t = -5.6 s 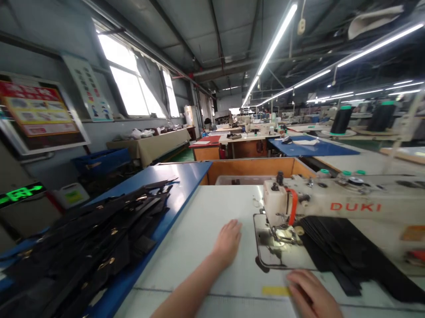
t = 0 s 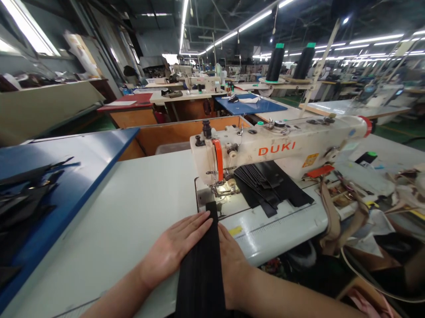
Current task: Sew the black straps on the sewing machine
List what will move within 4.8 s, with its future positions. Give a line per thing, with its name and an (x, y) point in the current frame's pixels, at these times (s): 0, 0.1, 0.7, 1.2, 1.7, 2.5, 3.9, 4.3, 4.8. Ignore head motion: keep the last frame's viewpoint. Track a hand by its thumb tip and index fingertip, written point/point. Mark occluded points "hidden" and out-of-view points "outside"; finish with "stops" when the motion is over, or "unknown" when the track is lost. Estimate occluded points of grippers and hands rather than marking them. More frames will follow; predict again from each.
black notched fabric panel: (201, 274) (205, 269) (204, 259) (203, 251) (205, 249) (205, 251) (214, 236) stops
long black zipper strip: (212, 243) (213, 244) (212, 243) (210, 240) (210, 243) (211, 242) (216, 254) stops
left hand: (196, 240)/(213, 221) (200, 236)/(217, 221) (198, 237)/(216, 223) (197, 234)/(214, 219) (199, 234)/(217, 219) (199, 235)/(218, 220) (207, 217)/(219, 208) (206, 213)/(219, 204) (204, 217)/(218, 207)
right hand: (199, 291)/(194, 233) (200, 294)/(190, 235) (222, 273)/(206, 253) (216, 265)/(205, 252) (216, 263)/(205, 253) (216, 263)/(208, 256) (220, 210)/(217, 213) stops

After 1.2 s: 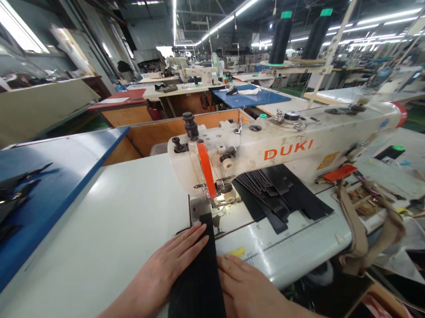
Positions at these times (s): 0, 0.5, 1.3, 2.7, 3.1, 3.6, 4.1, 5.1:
black notched fabric panel: (197, 284) (199, 282) (199, 285) (211, 263) (209, 259) (211, 262) (208, 257) (209, 256)
long black zipper strip: (209, 256) (209, 259) (210, 259) (216, 272) (214, 271) (214, 269) (210, 249) (212, 252)
left hand: (190, 260)/(210, 240) (192, 260)/(214, 241) (192, 261)/(215, 242) (202, 236)/(216, 224) (201, 230)/(216, 218) (198, 237)/(215, 222) outside/(232, 293) (204, 315)/(231, 295)
right hand: (214, 301)/(199, 284) (214, 297)/(200, 283) (213, 301)/(203, 290) (218, 226)/(215, 230) (219, 223)/(215, 226) (219, 226)/(215, 227) (239, 258)/(225, 254) (248, 316)/(237, 313)

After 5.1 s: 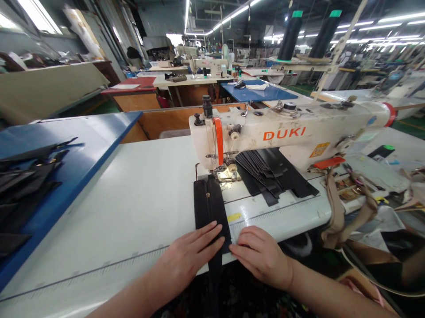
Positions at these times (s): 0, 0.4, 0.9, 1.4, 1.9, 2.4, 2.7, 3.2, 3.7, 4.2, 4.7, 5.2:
black notched fabric panel: (211, 215) (211, 214) (209, 211) (211, 222) (208, 239) (212, 231) (213, 226) (211, 229) (209, 239) (208, 243) (207, 235) (210, 233)
long black zipper strip: (212, 221) (212, 218) (211, 217) (213, 230) (211, 241) (214, 231) (214, 226) (212, 229) (211, 239) (212, 243) (210, 236) (212, 237)
left hand: (205, 251)/(226, 242) (193, 256)/(226, 241) (202, 256)/(224, 236) (218, 195)/(219, 186) (216, 209)/(220, 196) (216, 210)/(217, 196) (216, 211)/(218, 195) (216, 212)/(219, 195) (213, 211)/(219, 197) (210, 208)/(218, 197) (211, 187)/(209, 186) (212, 186)/(209, 184)
right hand: (239, 253)/(230, 252) (242, 255)/(234, 254) (227, 252)/(222, 239) (231, 245)/(222, 240) (225, 262)/(220, 262) unknown

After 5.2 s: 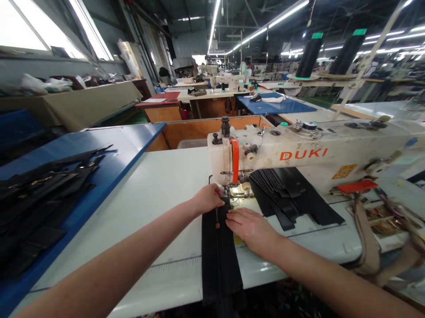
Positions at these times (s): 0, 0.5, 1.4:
black notched fabric panel: (220, 252) (224, 241) (223, 238)
long black zipper strip: (222, 256) (226, 248) (225, 246)
left hand: (224, 200)/(222, 197) (229, 189)/(226, 187) (223, 189)/(221, 185)
right hand: (229, 227)/(226, 227) (231, 215)/(229, 216) (230, 212)/(229, 213)

